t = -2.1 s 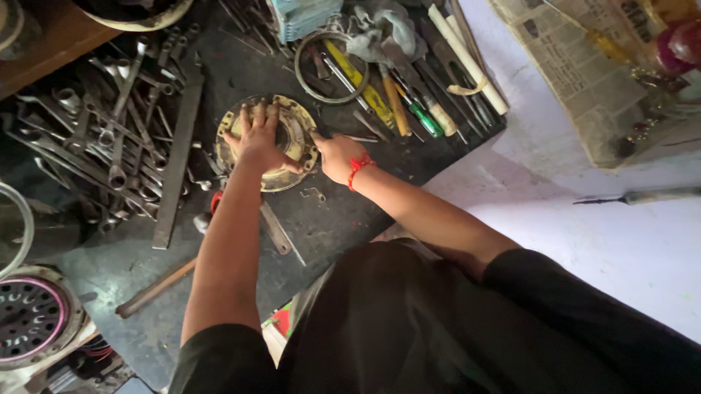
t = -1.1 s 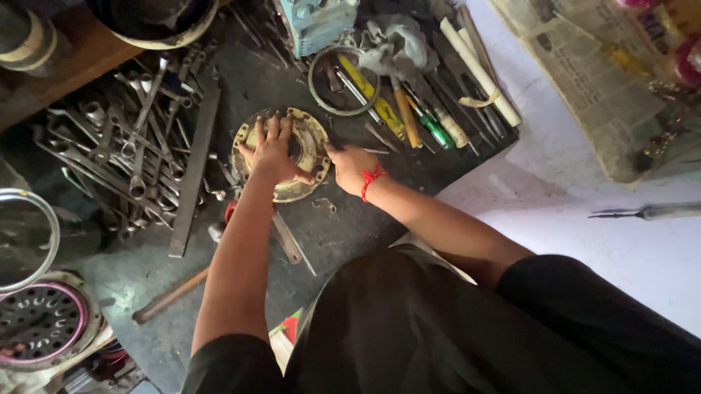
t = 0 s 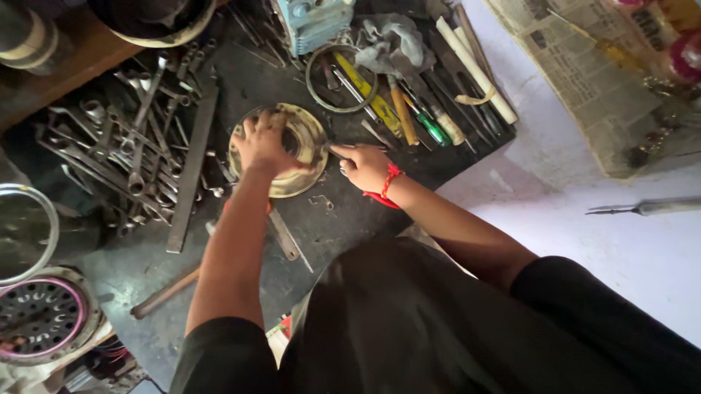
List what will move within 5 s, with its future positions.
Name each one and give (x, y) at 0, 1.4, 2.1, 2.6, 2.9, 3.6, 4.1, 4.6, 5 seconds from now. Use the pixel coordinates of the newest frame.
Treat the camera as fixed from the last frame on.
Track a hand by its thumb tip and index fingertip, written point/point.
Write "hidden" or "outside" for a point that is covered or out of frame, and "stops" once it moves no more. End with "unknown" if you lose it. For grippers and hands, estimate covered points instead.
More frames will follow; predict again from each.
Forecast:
small flat metal scraper blade: (332, 147) (322, 133) (308, 116) (314, 117) (314, 120) (321, 129) stops
left hand: (310, 175)/(282, 113) (317, 166)/(261, 112) stops
right hand: (340, 162)/(330, 144) (334, 157)/(319, 134) (316, 137)/(309, 126) (323, 136)/(311, 124) (325, 142)/(310, 123) (332, 147)/(316, 130) (331, 149)/(317, 131) (326, 142)/(316, 129) (332, 144)/(322, 135)

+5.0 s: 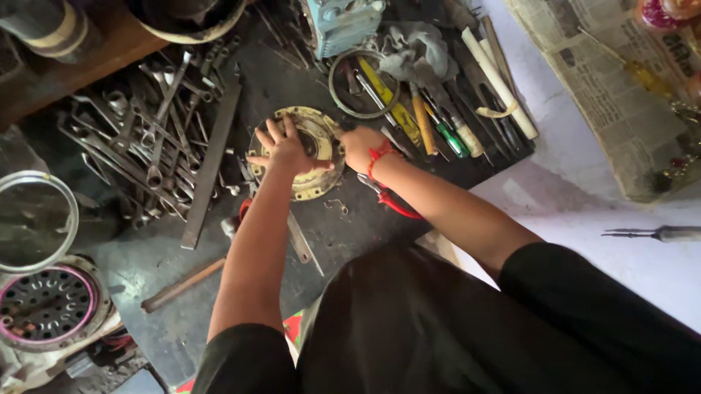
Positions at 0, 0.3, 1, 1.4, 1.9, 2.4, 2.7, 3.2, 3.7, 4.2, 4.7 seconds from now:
round yellowish metal flange plate: (297, 153) (297, 154) (298, 152) (297, 156) (299, 154) (307, 151) stops
small flat metal scraper blade: (342, 128) (345, 139) (324, 115) (328, 121) (341, 118) (349, 138) (360, 151) (354, 149) stops
left hand: (333, 171)/(283, 116) (333, 171)/(282, 115) (335, 171)/(284, 115) (333, 173)/(283, 118) (329, 183)/(293, 117) (340, 151)/(278, 126) (344, 179)/(312, 120) (346, 182)/(306, 118) stops
right hand: (352, 149)/(342, 139) (354, 156)/(338, 138) (331, 133)/(319, 116) (338, 137)/(323, 124) (345, 130)/(335, 112) (351, 152)/(348, 140) (365, 165)/(359, 153) (361, 164)/(351, 149) stops

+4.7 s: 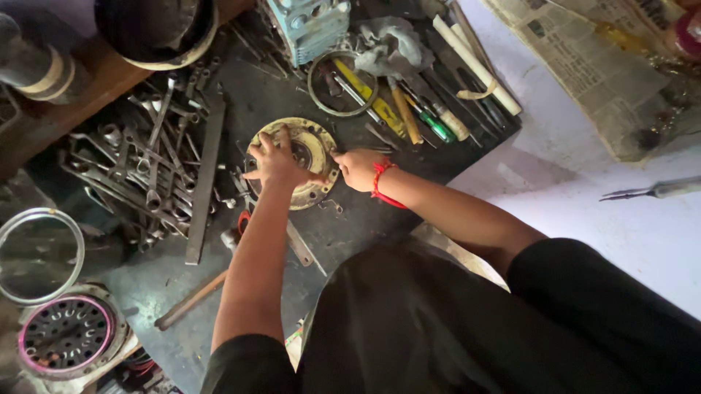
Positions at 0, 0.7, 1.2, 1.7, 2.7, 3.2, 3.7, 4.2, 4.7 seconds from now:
small flat metal scraper blade: (335, 154) (340, 144) (334, 152) (337, 154) (336, 153) (333, 150) (330, 154) (319, 134) (338, 138)
right hand: (345, 166)/(335, 155) (352, 159)/(340, 144) (339, 163)/(329, 149) (342, 165)/(333, 155) (348, 168)/(332, 156) (345, 162)/(331, 154) (341, 166)/(330, 156) (327, 149)/(317, 133) (344, 154)/(343, 124)

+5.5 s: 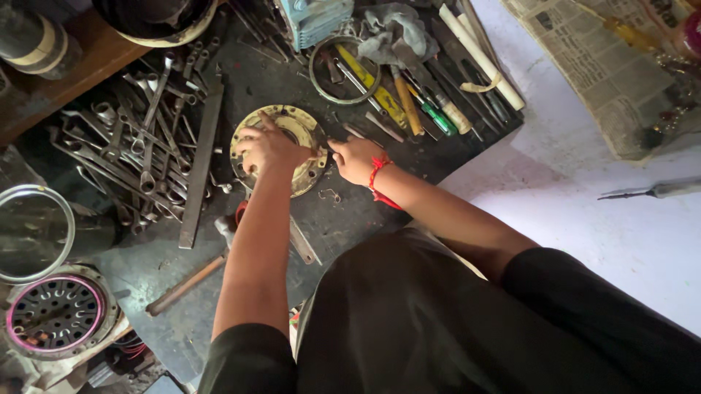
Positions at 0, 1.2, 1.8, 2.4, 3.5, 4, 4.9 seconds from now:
small flat metal scraper blade: (330, 143) (318, 136) (314, 136) (323, 148) (320, 138) (322, 144) (318, 139)
left hand: (319, 157)/(255, 111) (315, 149)/(250, 113) (308, 171)/(284, 122) stops
right hand: (337, 155)/(330, 141) (323, 151)/(315, 135) (326, 156)/(316, 137) (334, 164)/(323, 145) (335, 159)/(321, 140) (334, 166)/(320, 143) (332, 162)/(316, 137)

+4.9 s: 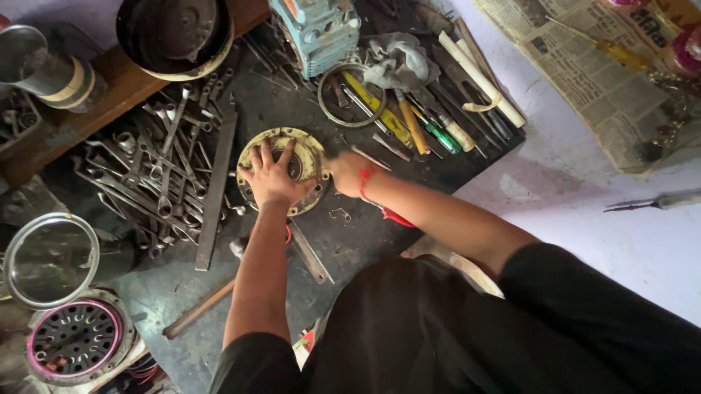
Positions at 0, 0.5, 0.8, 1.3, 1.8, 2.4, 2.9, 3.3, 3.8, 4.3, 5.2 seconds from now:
round yellowish metal flange plate: (283, 171) (282, 173) (282, 172) (282, 171) (280, 170) (281, 175) (282, 151) (291, 167) stops
small flat metal scraper blade: (325, 160) (326, 162) (318, 150) (323, 160) (304, 133) (377, 136) (346, 153) (333, 151) stops
left hand: (317, 185)/(291, 141) (318, 188)/(292, 143) (318, 185)/(292, 144) (314, 187)/(291, 141) (314, 184)/(289, 140) (291, 212)/(296, 140) (313, 144)/(249, 128) (314, 171)/(256, 156) (316, 182)/(284, 135) stops
right hand: (339, 181)/(323, 158) (338, 180)/(322, 162) (326, 168)/(318, 156) (338, 183)/(324, 161) (316, 149)/(301, 133) (379, 152)/(377, 130) (354, 170)/(347, 148) (337, 163)/(328, 151) (339, 167)/(329, 154) stops

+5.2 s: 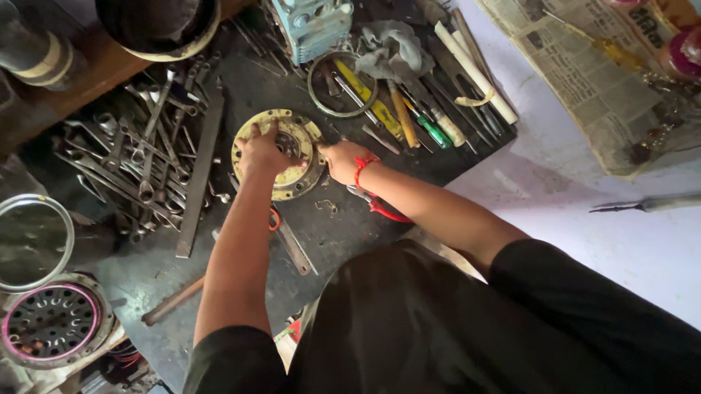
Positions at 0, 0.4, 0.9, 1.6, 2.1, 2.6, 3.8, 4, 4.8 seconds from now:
small flat metal scraper blade: (322, 144) (323, 144) (312, 124) (321, 148) (311, 124) (318, 129) (318, 138) (300, 121) (300, 122)
right hand: (330, 159)/(319, 149) (340, 165)/(325, 147) (318, 144)/(314, 132) (335, 171)/(320, 152) (326, 145)/(310, 125) (327, 150)/(309, 130) (330, 155)/(311, 140) (310, 140)/(296, 120) (313, 140)/(295, 121)

